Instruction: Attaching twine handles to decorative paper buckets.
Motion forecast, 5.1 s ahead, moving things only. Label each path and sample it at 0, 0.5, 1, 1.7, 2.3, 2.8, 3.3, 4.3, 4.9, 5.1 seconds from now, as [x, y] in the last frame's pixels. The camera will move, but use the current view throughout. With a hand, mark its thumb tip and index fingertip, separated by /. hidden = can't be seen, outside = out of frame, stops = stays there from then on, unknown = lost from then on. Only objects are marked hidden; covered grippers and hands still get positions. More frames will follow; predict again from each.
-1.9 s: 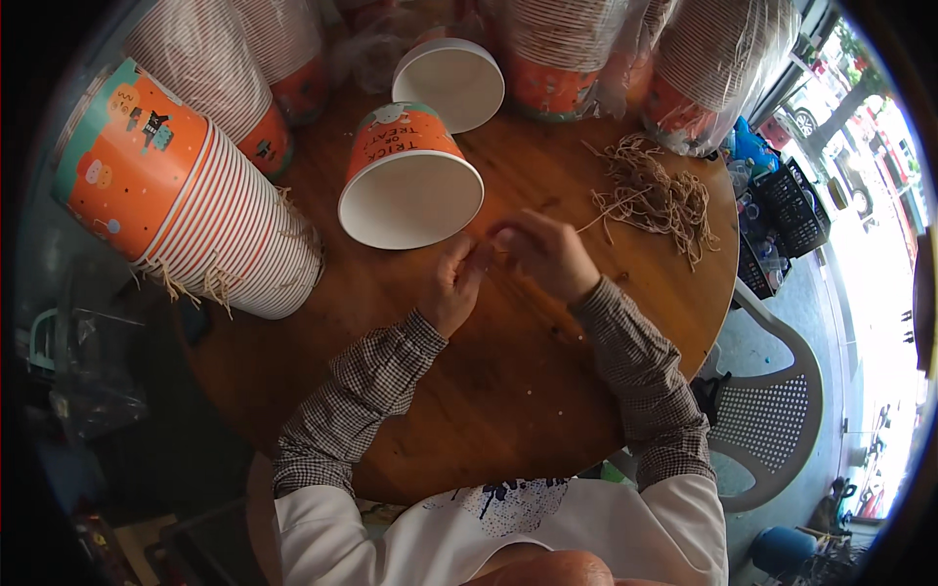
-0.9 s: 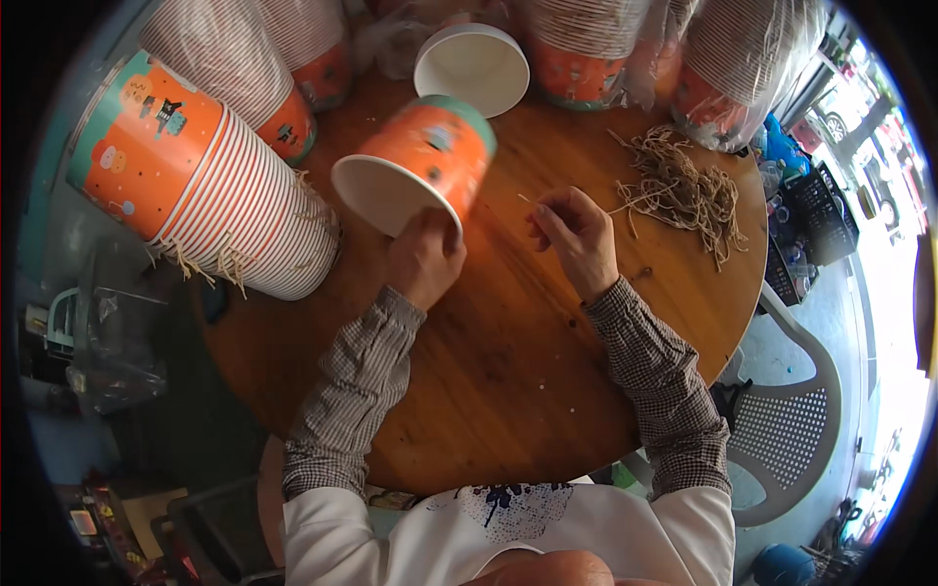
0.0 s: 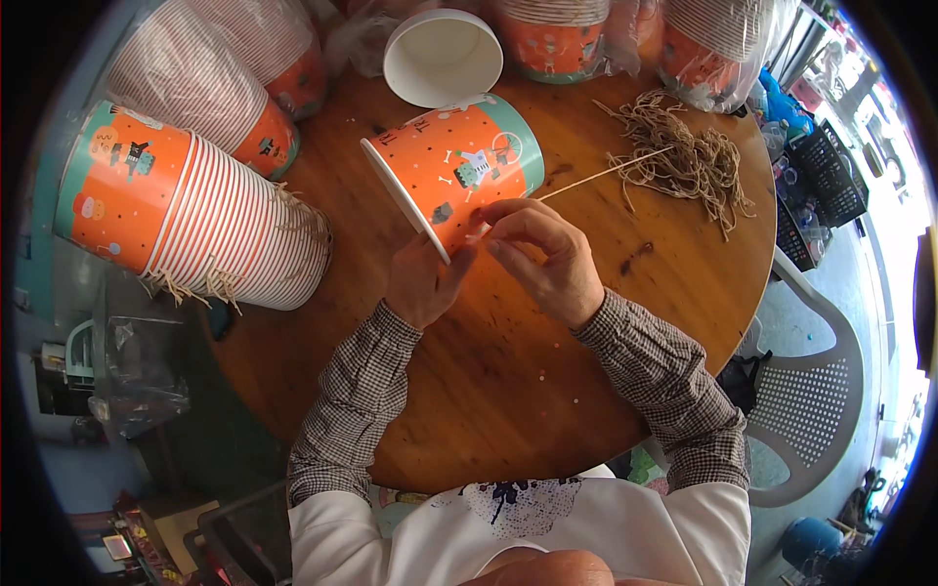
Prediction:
orange trick-or-treat paper bucket: [456, 170] [456, 171] [463, 171] [482, 163] [511, 167] [499, 160] [487, 162] [455, 171] [420, 173] [421, 170]
single twine strand: [572, 188] [522, 232] [527, 236] [522, 229] [502, 233] [523, 241] [490, 241] [511, 239] [551, 187] [535, 195]
bundle of twine strands: [682, 158] [648, 182] [650, 185] [650, 185] [650, 185] [650, 185] [650, 185] [650, 185] [661, 163] [675, 162]
left hand: [471, 245]/[477, 218] [470, 253]/[464, 240] [473, 256]/[468, 244] [466, 249]/[468, 232] [466, 251]/[470, 237] [469, 244]/[464, 235] [477, 249]/[469, 234] [474, 248]/[479, 238] [436, 224]/[444, 220] [420, 217]/[432, 214]
right hand: [496, 249]/[497, 240] [441, 335]/[435, 329] [439, 343]/[435, 338] [453, 320]/[457, 314] [483, 303]/[478, 289] [499, 250]/[505, 242] [498, 246]/[505, 237] [530, 234]/[529, 227] [699, 132]/[703, 130] [723, 144]/[723, 134]

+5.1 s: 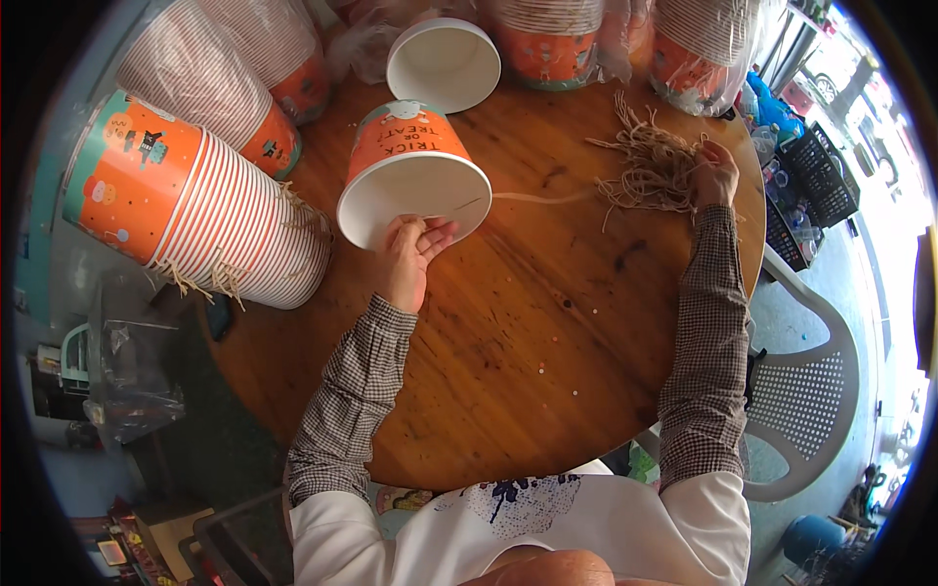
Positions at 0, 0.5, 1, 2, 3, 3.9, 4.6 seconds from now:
orange trick-or-treat paper bucket: [413, 176] [428, 174] [398, 183] [398, 194] stops
single twine strand: [522, 198] [473, 233] [501, 240] [486, 230] [492, 232] [489, 236] [505, 251]
left hand: [413, 221]/[423, 219] [437, 237]/[447, 239] [489, 244]/[492, 237] [470, 232]/[479, 230] [480, 240]/[477, 234] [490, 252]/[493, 240] [484, 247]/[491, 241]
right hand: [701, 144]/[701, 135] [510, 239]/[508, 229] [497, 251]/[495, 249] [496, 234]/[496, 231] [515, 222]/[526, 230] [494, 239]/[501, 256] [509, 223]/[520, 231]

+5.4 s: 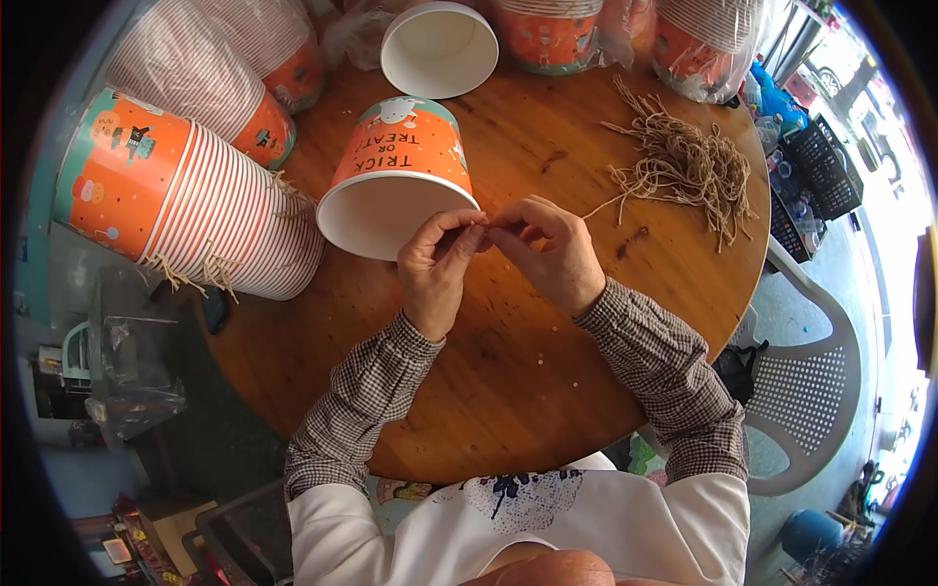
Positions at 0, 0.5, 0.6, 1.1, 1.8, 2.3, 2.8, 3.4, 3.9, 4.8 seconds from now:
orange trick-or-treat paper bucket: [397, 179] [389, 180] [384, 180] [384, 181] [396, 180] [402, 180] [399, 182] [392, 186] [452, 195] [480, 183]
single twine strand: [488, 224] [487, 224] [487, 224] [490, 234] [483, 220] [501, 226] [501, 223] [499, 227] [528, 293] [595, 219]
left hand: [478, 225]/[482, 216] [481, 230]/[483, 222] [482, 232]/[481, 220] [484, 239]/[481, 234] [469, 226]/[482, 220] [490, 233]/[496, 222] [488, 231]/[486, 230] [496, 234]/[495, 224] [487, 256]/[486, 248] [532, 213]/[547, 189]
right hand: [499, 235]/[499, 226] [500, 233]/[501, 226] [499, 233]/[499, 228] [499, 240]/[501, 226] [498, 238]/[498, 224] [509, 232]/[514, 220] [522, 216]/[523, 215] [513, 243]/[515, 233] [559, 205]/[556, 192] [636, 199]/[626, 189]

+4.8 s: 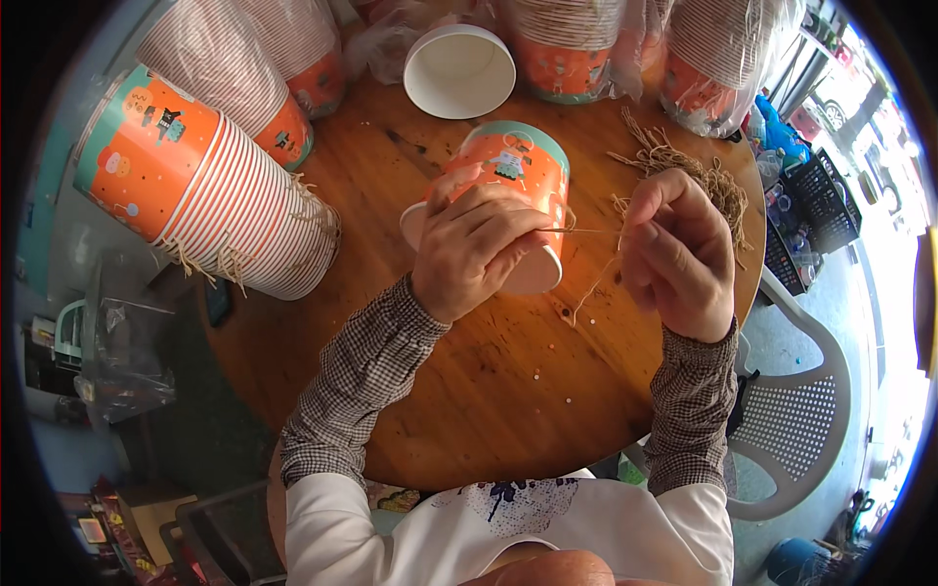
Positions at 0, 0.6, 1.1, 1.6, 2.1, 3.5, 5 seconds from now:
orange trick-or-treat paper bucket: [495, 202] [510, 223] [591, 305] [481, 230] [471, 236] stops
single twine strand: [598, 242] [609, 236] [630, 226] [507, 124] [542, 247] [510, 225] [517, 237]
left hand: [540, 234]/[556, 212] [549, 227]/[557, 216] [559, 288]/[573, 267] [417, 164]/[428, 137] [436, 213]/[441, 201] [499, 217]/[480, 230] [501, 228]/[499, 224]
right hand: [637, 225]/[628, 216] [667, 193]/[657, 179] [822, 143]/[831, 130] [644, 88]/[600, 59] [608, 209]/[586, 201] [523, 232]/[523, 227] [532, 240]/[540, 237]

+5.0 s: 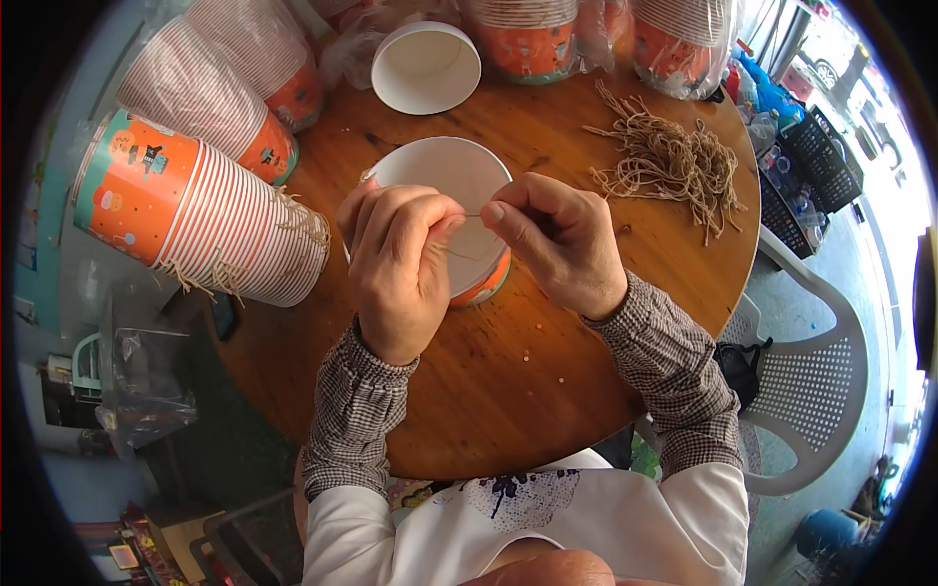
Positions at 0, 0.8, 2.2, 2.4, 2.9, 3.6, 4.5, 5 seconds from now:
orange trick-or-treat paper bucket: [440, 220] [449, 211] [431, 196] [431, 197] [412, 208] [409, 206] [417, 201] [422, 204]
single twine strand: [472, 217] [569, 143] [478, 213] [476, 216] [469, 235] [460, 261] [480, 237] [481, 232]
left hand: [455, 210]/[450, 207] [453, 289]/[457, 254] [417, 224]/[417, 207] [423, 230]/[425, 211] [434, 243]/[437, 220] [429, 253]/[434, 232] [450, 258]/[447, 246] [465, 244]/[450, 249]
right hand: [487, 218]/[498, 215] [668, 102]/[663, 96] [468, 306]/[465, 296] [465, 311]/[460, 304] [473, 310]/[474, 306] [478, 318]/[477, 312] [491, 239]/[490, 235] [493, 240]/[496, 234]

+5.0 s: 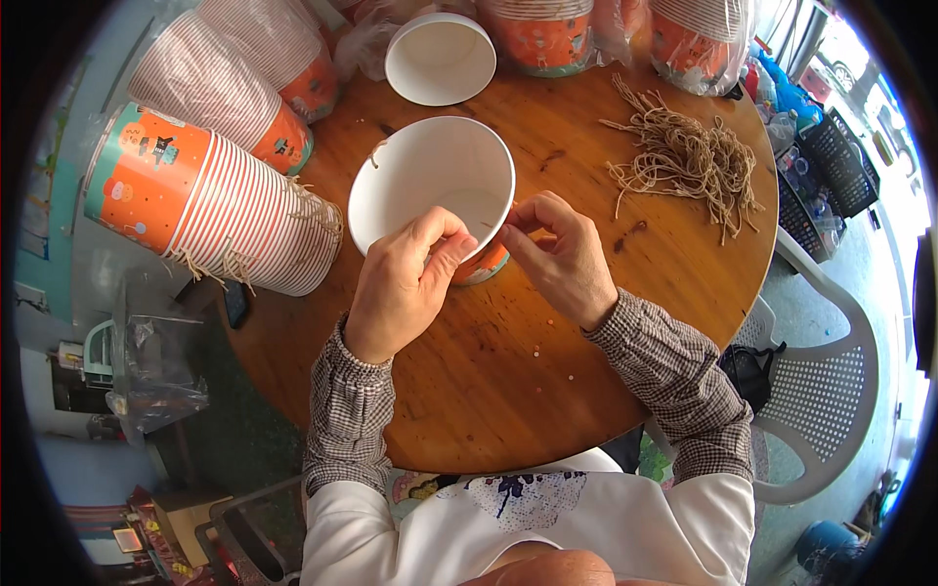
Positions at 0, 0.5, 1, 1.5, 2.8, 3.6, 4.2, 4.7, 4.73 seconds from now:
orange trick-or-treat paper bucket: [434, 196] [434, 196] [414, 202] [434, 204] [438, 199] [443, 210] [439, 206] [439, 222] [439, 223]
single twine strand: [494, 226] [490, 232] [485, 250] [526, 229] [498, 239] [478, 240] [479, 239] [491, 235] [491, 235]
left hand: [476, 237]/[461, 242] [459, 245]/[479, 218] [460, 248]/[467, 240] [472, 234]/[488, 226] [485, 246]/[476, 239] [460, 229]/[472, 227] [468, 225]/[478, 227] [466, 238]/[478, 223] [459, 236]/[472, 216]
right hand: [505, 234]/[509, 227] [503, 236]/[506, 229] [487, 263]/[490, 249] [504, 257]/[513, 218] [490, 294]/[493, 195] [510, 262]/[504, 221] [504, 276]/[496, 256] [528, 230]/[529, 222] [526, 234]/[527, 225]

